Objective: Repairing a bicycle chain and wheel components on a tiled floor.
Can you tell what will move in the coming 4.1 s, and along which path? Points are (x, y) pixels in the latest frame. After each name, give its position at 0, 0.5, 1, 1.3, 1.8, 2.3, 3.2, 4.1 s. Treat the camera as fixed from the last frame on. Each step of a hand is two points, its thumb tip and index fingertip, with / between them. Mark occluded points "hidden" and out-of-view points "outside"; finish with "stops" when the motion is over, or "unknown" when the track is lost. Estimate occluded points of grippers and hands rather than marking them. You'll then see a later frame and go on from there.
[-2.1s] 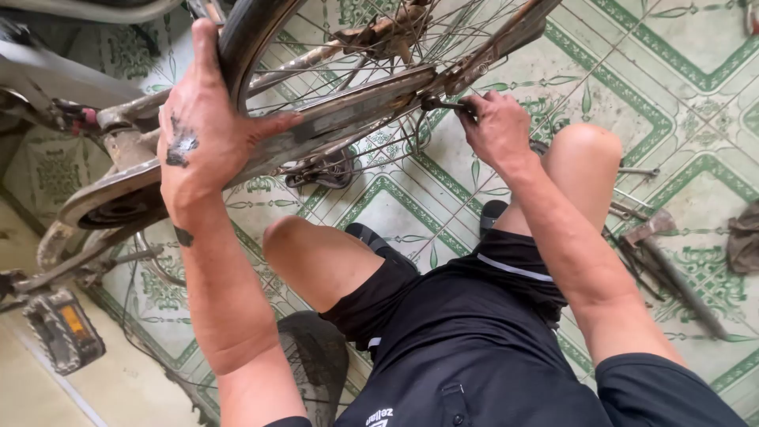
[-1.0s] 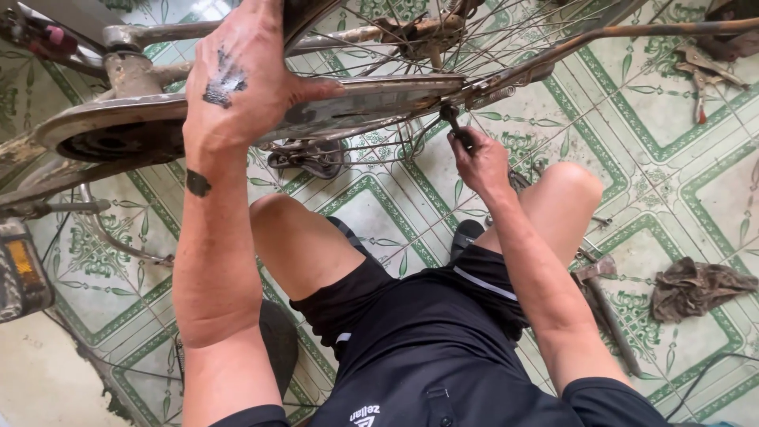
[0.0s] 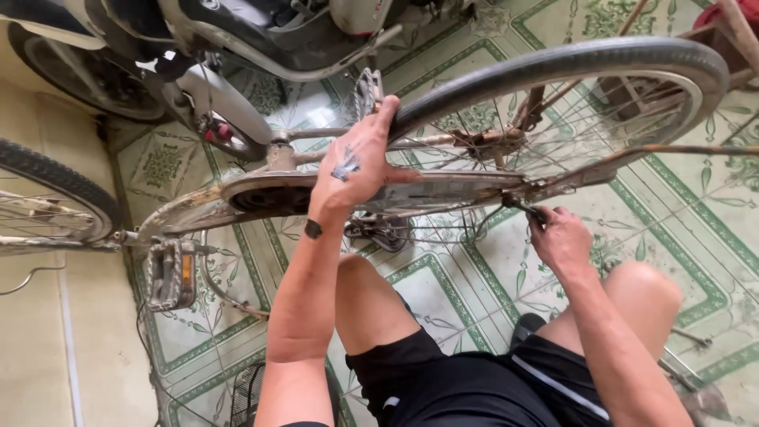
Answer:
dark metal wrench: (531, 212) (504, 238) (490, 231) (499, 244) (507, 231) (525, 229) (514, 225) (491, 226)
left hand: (413, 177)/(388, 98) (427, 185)/(407, 105) (428, 184)/(405, 97) (425, 188)/(402, 101) (425, 184)/(401, 101) (422, 182)/(401, 107) (422, 174)/(399, 103) (424, 176)/(400, 111)
right hand: (527, 216)/(533, 210) (494, 243)/(488, 249) (479, 227)/(470, 231) (482, 238)/(480, 244) (500, 238)/(498, 238) (524, 230)/(526, 231) (512, 231)/(514, 235) (476, 229)/(469, 234)

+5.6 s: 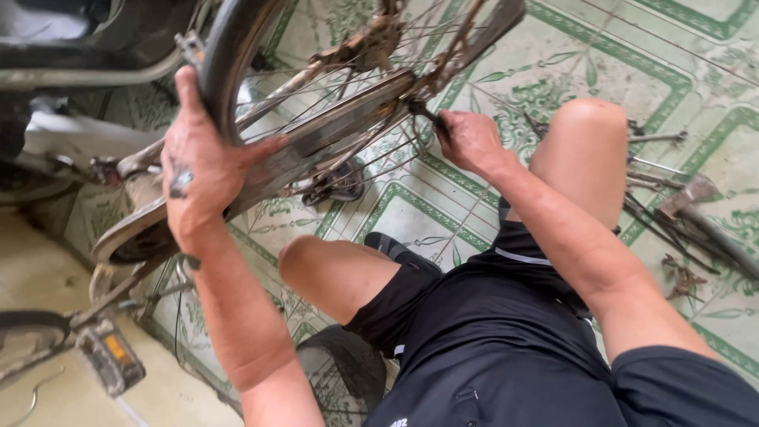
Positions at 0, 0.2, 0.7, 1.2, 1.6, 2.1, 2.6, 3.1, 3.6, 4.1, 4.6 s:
dark metal wrench: (435, 122) (436, 124) (415, 128) (481, 91) (465, 102) (414, 142) (430, 145) (387, 152) (406, 143) (426, 133) (426, 130)
left hand: (281, 138)/(193, 72) (285, 132)/(184, 60) (303, 107)/(226, 48) (314, 105)/(243, 41) (314, 99)/(242, 39) (295, 135)/(243, 107) (295, 138)/(210, 61) (293, 137)/(213, 72) (293, 137)/(208, 65) (293, 141)/(206, 71) (292, 137)/(216, 75)
right hand: (436, 128)/(443, 127) (438, 141)/(441, 145) (403, 133)/(402, 133) (480, 99)/(482, 102) (464, 110)/(463, 110) (405, 146)/(404, 150) (418, 153)/(418, 161) (387, 148)/(380, 158) (391, 153)/(392, 161) (422, 146)/(423, 144) (421, 141)/(422, 141)

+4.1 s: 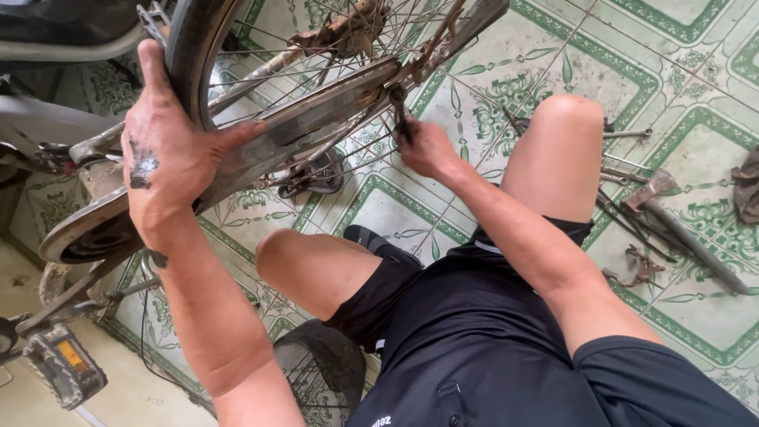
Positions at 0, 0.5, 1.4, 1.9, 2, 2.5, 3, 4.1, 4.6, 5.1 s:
dark metal wrench: (402, 121) (402, 118) (429, 84) (420, 102) (408, 115) (416, 116) (421, 105) (389, 122) (409, 110) (373, 123)
left hand: (257, 127)/(153, 46) (256, 123)/(166, 51) (251, 127)/(194, 88) (258, 118)/(224, 115) (256, 120)/(213, 109) (259, 122)/(152, 32) (258, 125)/(158, 46) (259, 121)/(161, 44) (261, 122)/(169, 52) (262, 119)/(166, 42)
right hand: (398, 135)/(400, 132) (397, 130)/(398, 130) (433, 92)/(429, 79) (413, 111)/(410, 112) (401, 125)/(400, 129) (414, 127)/(412, 124) (420, 109)/(427, 109) (374, 127)/(372, 141) (407, 120)/(403, 118) (362, 126)/(354, 132)

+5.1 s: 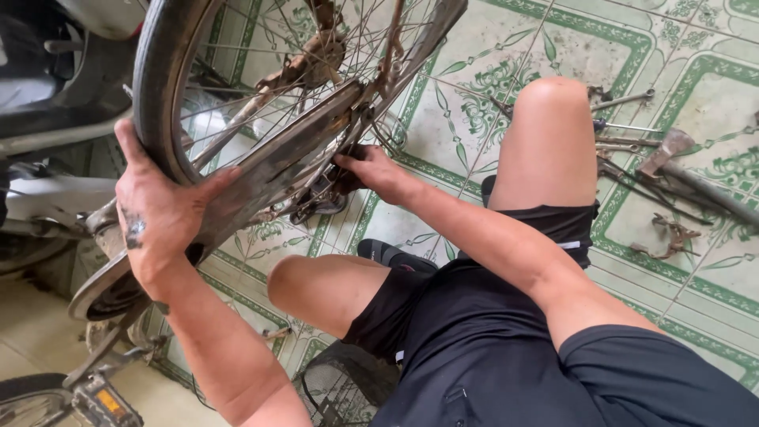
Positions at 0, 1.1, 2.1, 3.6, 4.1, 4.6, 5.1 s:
dark metal wrench: (350, 152) (396, 114) (374, 159) (368, 150) (366, 152) (350, 170) (385, 145)
left hand: (236, 172)/(137, 125) (232, 178)/(129, 126) (236, 177)/(171, 150) (235, 179)/(135, 136) (233, 185)/(137, 142) (236, 182)/(139, 139) (234, 186)/(127, 137)
right hand: (339, 156)/(334, 163) (401, 118)/(404, 113) (364, 170)/(368, 179) (357, 164)/(363, 176) (353, 165)/(354, 173) (335, 175)/(326, 181) (379, 156)/(384, 158)

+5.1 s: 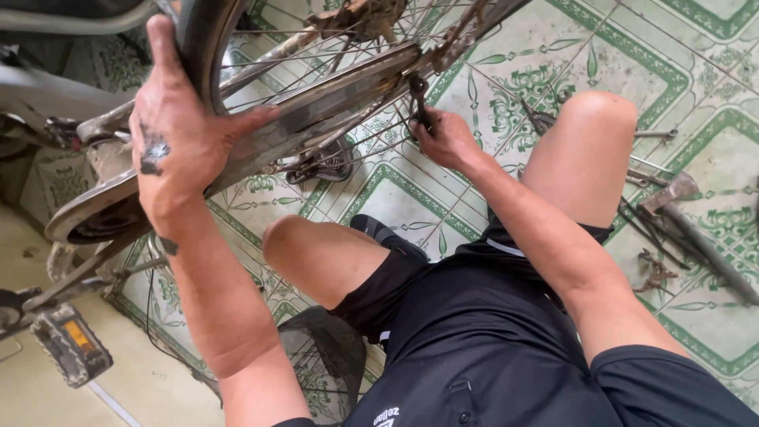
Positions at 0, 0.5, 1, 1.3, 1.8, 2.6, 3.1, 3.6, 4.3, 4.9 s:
dark metal wrench: (422, 111) (404, 118) (367, 116) (385, 129) (429, 106) (432, 99) (436, 104) (415, 112) (416, 113) (428, 105)
left hand: (265, 115)/(157, 25) (271, 115)/(161, 17) (273, 113)/(175, 29) (270, 114)/(170, 30) stops
right hand: (414, 122)/(417, 126) (386, 122)/(386, 132) (367, 107)/(353, 115) (369, 130)/(360, 137) (427, 112)/(437, 115) (429, 103)/(437, 103) (435, 105)/(443, 106) (411, 122)/(410, 128) (404, 123)/(405, 138) (424, 109)/(431, 115)

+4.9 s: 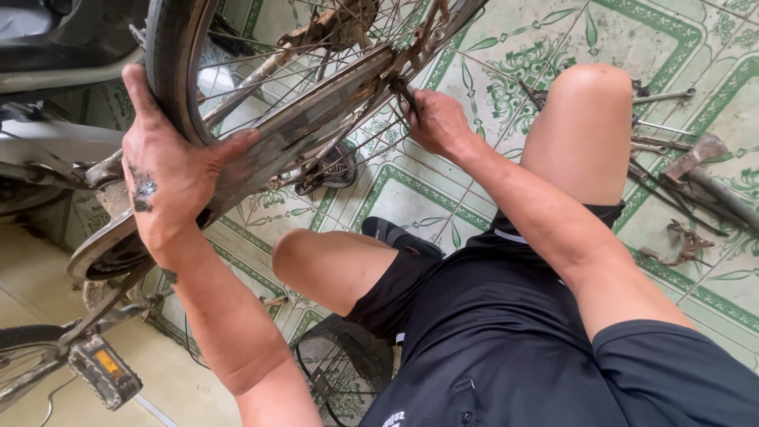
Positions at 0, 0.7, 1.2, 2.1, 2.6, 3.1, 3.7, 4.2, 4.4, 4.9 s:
dark metal wrench: (410, 101) (392, 115) (375, 128) (396, 118) (390, 119) (375, 126) (346, 143) (398, 118) (395, 115) (387, 121)
left hand: (248, 137)/(134, 66) (250, 137)/(139, 67) (247, 135)/(139, 72) (251, 140)/(133, 74) (251, 141)/(139, 74) (250, 138)/(137, 71) (249, 140)/(144, 79) (250, 142)/(147, 82) (248, 143)/(139, 78) (248, 143)/(136, 76)
right hand: (407, 105)/(415, 110) (381, 120)/(387, 136) (361, 138)/(356, 141) (384, 129)/(390, 130) (377, 127)/(385, 137) (359, 137)/(357, 143) (336, 142)/(323, 151) (388, 128)/(391, 127) (387, 129)/(390, 132) (375, 133)/(386, 145)

